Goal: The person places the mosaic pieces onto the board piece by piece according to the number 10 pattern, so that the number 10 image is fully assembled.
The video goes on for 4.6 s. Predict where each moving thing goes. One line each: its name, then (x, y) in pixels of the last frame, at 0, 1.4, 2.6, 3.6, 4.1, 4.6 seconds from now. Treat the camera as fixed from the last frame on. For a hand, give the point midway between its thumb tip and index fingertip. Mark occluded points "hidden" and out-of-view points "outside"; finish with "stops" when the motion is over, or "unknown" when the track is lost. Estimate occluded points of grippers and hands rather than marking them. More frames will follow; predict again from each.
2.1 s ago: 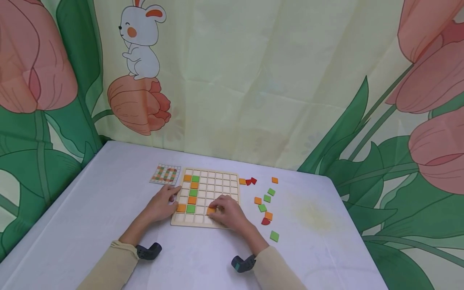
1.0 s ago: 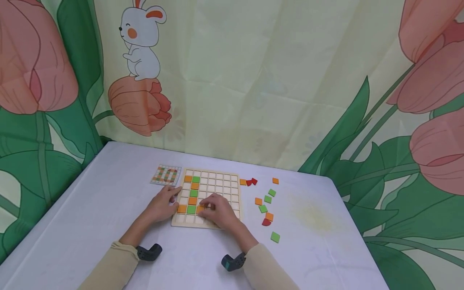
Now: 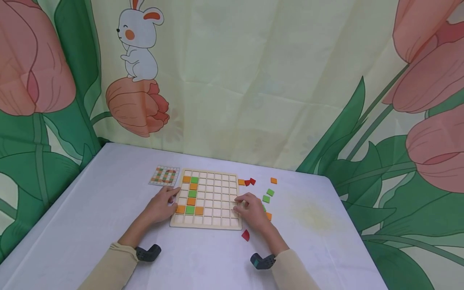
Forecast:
red quarter-circle tile: (265, 222) (265, 222) (249, 213) (248, 215) (247, 212) (235, 203)
right hand: (235, 205) (260, 214) (250, 217) (249, 217) (248, 214) (236, 205)

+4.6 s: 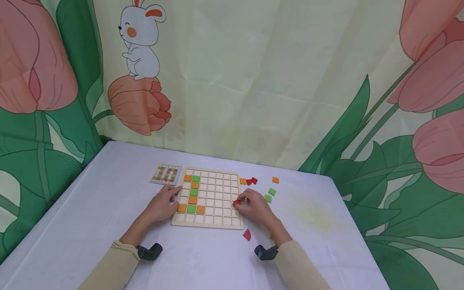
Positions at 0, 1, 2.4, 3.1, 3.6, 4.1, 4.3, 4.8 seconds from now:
red quarter-circle tile: (236, 203) (216, 190) (212, 181) stops
right hand: (238, 204) (218, 191) (215, 181) (224, 185) (241, 192) (253, 199) (257, 201) (259, 202)

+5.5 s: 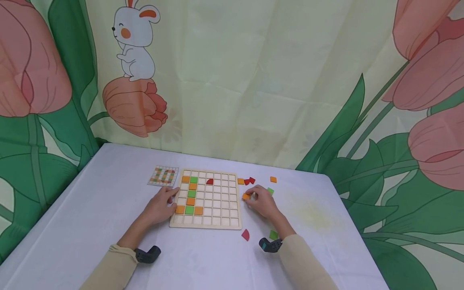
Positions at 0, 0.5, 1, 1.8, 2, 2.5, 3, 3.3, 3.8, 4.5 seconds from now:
orange square tile: (246, 197) (236, 192) (224, 187) (218, 183) stops
right hand: (247, 198) (237, 193) (224, 188) (219, 183) (218, 183) (221, 182) (231, 189) (236, 196) (245, 207) (247, 231)

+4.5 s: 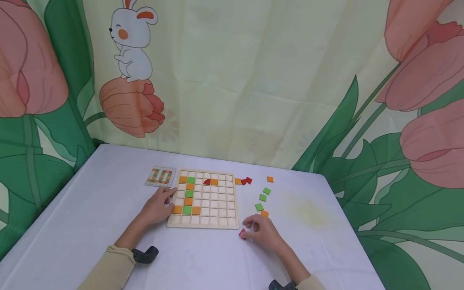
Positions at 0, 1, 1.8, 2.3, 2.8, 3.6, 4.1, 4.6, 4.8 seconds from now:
red quarter-circle tile: (243, 234) (245, 224) (239, 205) (233, 197) (227, 194) (224, 189) (226, 188) (223, 184) (222, 183)
right hand: (244, 230) (243, 226) (238, 208) (232, 199) (228, 195) (226, 191) (228, 189) (224, 186) (223, 185)

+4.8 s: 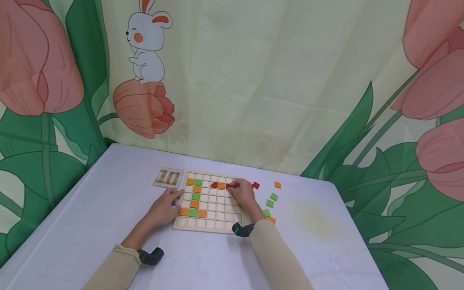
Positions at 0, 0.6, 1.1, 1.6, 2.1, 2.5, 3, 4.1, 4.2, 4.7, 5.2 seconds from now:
green square tile: (270, 203) (270, 203) (270, 203) (270, 203) (270, 203) (270, 203) (270, 203) (261, 199) (258, 198) (244, 197) (234, 196)
right hand: (230, 188) (232, 187) (240, 190) (247, 190) (247, 188) (255, 190) (270, 201) (262, 200) (259, 199) (244, 198) (235, 196)

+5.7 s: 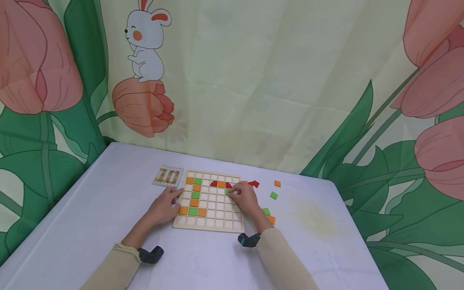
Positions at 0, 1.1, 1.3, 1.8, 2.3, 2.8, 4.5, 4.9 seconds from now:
green square tile: (274, 195) (274, 195) (274, 195) (274, 195) (273, 196) (269, 196) (220, 193) (215, 191)
right hand: (231, 194) (251, 192) (257, 193) (273, 195) (277, 197) (272, 198) (222, 194) (218, 193)

